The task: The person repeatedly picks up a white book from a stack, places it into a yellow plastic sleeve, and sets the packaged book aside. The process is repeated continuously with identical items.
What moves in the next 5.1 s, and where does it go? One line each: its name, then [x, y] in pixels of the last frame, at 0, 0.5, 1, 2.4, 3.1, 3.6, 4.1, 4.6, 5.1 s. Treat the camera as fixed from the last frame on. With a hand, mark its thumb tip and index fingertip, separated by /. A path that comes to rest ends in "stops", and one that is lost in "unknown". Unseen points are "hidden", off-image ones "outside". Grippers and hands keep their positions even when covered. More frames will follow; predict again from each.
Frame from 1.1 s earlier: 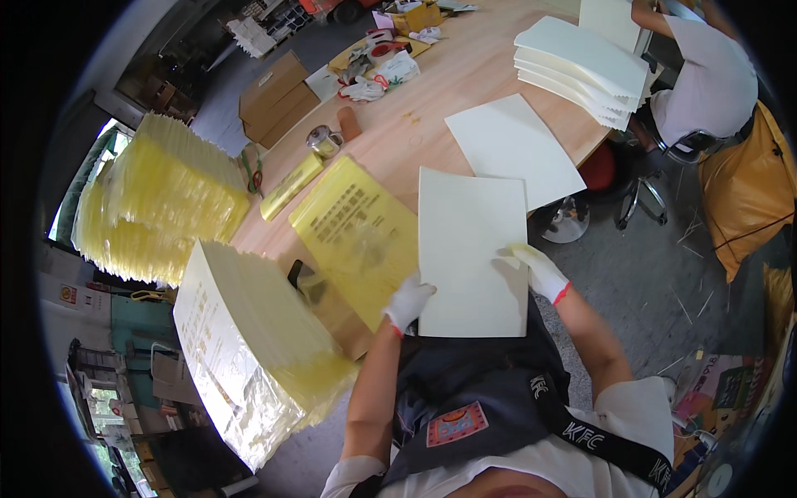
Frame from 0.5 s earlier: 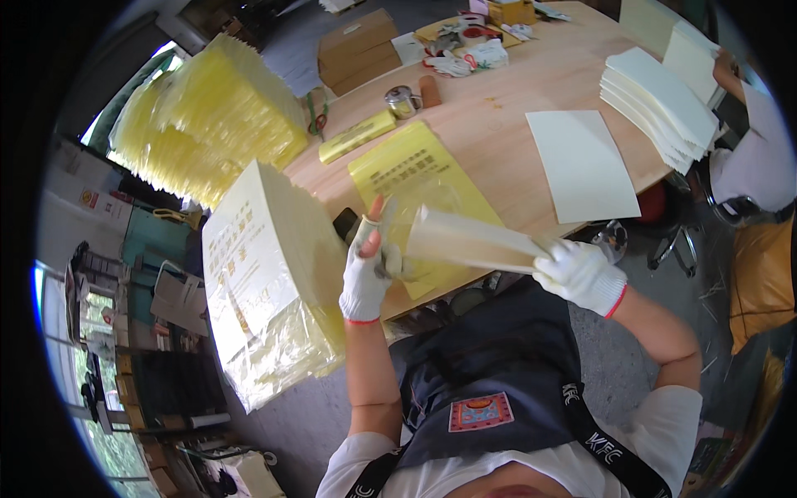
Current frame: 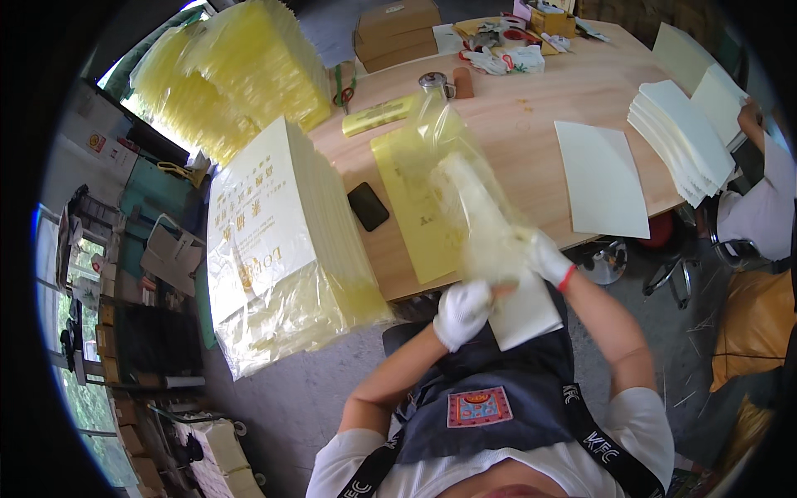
white book: [496, 249] [462, 257] [465, 283] [247, 209] [254, 213] stops
yellow plastic sleeve: [471, 199] [457, 245] [465, 281] [251, 227] stops
yellow plastic sleeve: [430, 199] [430, 199] [430, 199] [430, 199] [430, 199] [460, 184] [465, 181] [497, 201] [475, 193]
left hand: [487, 303]/[507, 288] [496, 318]/[501, 309] [426, 367]/[418, 368] [192, 311]/[201, 322] [469, 255]/[461, 247] [459, 232]/[459, 231] [470, 204]/[470, 189] [526, 280]/[534, 270] [491, 238]/[495, 232]
right hand: [505, 250]/[497, 238] [518, 301]/[522, 281] [536, 347]/[544, 347] [307, 238]/[331, 249] [472, 334]/[482, 332] [477, 250]/[476, 263] [507, 238]/[511, 247] [487, 258]/[487, 248] [603, 232]/[600, 208]

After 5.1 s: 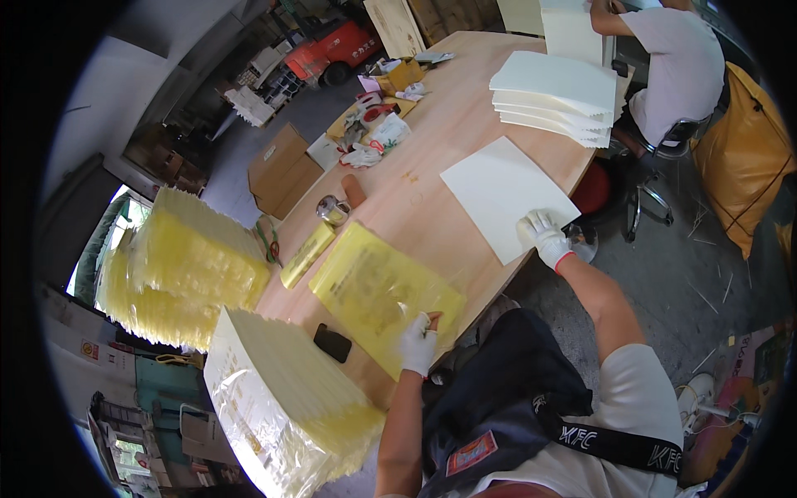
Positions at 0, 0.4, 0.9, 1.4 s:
white book: [508, 198] [507, 264] [476, 275] [459, 312]
yellow plastic sleeve: [389, 303] [399, 306] [408, 324] [370, 357]
left hand: [435, 320]/[436, 312] [478, 294]/[487, 294] [512, 342]/[482, 310] [334, 338]/[342, 299]
right hand: [540, 239]/[524, 221] [527, 328]/[519, 305] [478, 299]/[484, 293] [488, 320]/[490, 307]

